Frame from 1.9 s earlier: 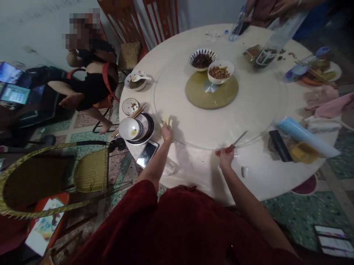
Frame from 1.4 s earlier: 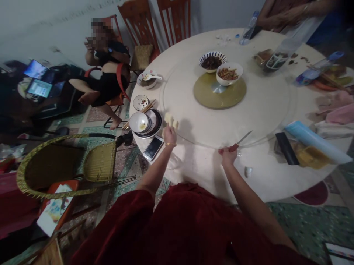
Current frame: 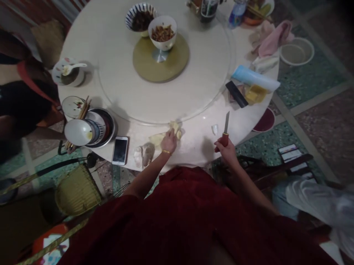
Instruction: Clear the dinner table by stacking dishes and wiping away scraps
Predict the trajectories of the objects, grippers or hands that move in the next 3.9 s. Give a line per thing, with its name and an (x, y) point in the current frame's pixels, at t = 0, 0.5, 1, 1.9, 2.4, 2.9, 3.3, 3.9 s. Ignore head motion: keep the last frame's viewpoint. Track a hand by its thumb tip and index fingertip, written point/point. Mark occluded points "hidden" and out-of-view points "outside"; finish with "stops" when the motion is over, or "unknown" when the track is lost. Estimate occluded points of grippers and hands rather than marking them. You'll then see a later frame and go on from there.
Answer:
yellow wiping cloth: (168, 134) (210, 152) (197, 155) (199, 149) (199, 145) (142, 92) (187, 103) (191, 104)
red-handled knife: (226, 133) (275, 169) (256, 142) (286, 104) (250, 100) (216, 72) (211, 64) (228, 56)
small white scrap: (215, 130) (215, 130) (215, 130) (156, 138) (161, 138) stops
left hand: (175, 136)/(173, 128) (206, 151)/(210, 148) (205, 149)/(206, 144) (158, 140)/(156, 137) (204, 149)/(201, 144) (145, 88)/(140, 89) (189, 106)/(186, 103) (190, 110)/(188, 106)
right hand: (214, 141)/(218, 140) (243, 163)/(245, 163) (226, 139)/(229, 140) (226, 120)/(227, 119) (217, 119)/(218, 118) (207, 99)/(210, 100) stops

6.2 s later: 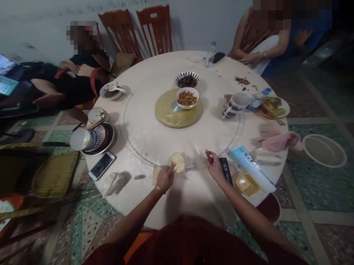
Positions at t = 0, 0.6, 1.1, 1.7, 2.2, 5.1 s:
yellow wiping cloth: (171, 166) (176, 152) (160, 152) (169, 151) (157, 150) (176, 127)
red-handled knife: (206, 155) (165, 85) stops
clear plastic jar with dark contents: (236, 105) (236, 105) (236, 105) (194, 132) (154, 91) (154, 91)
wrapped pastry packet: (227, 101) (227, 101) (227, 101) (227, 101) (214, 141) (152, 107)
left hand: (172, 173)/(175, 165) (176, 159)/(177, 152) (163, 157)/(164, 152) (173, 156)/(173, 149) (161, 154)/(161, 148) (174, 128)/(172, 124)
right hand: (208, 155)/(209, 150) (236, 134)/(238, 131) (238, 130)/(242, 126) (194, 140)/(195, 126) (212, 147)/(221, 131) (233, 141)/(234, 146)

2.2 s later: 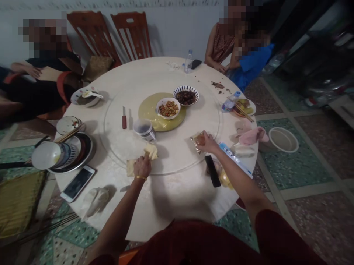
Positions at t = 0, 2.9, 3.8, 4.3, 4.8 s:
yellow wiping cloth: (144, 158) (162, 132) (176, 145) (142, 141) (169, 156)
wrapped pastry packet: (199, 141) (135, 113) stops
left hand: (148, 160)/(148, 154) (160, 133)/(158, 129) (179, 149)/(181, 142) (146, 142)/(144, 136) (172, 161)/(174, 152)
right hand: (198, 147)/(204, 132) (216, 140)/(217, 145) (215, 140)/(219, 146) (211, 146)/(216, 153) (204, 168)/(206, 157)

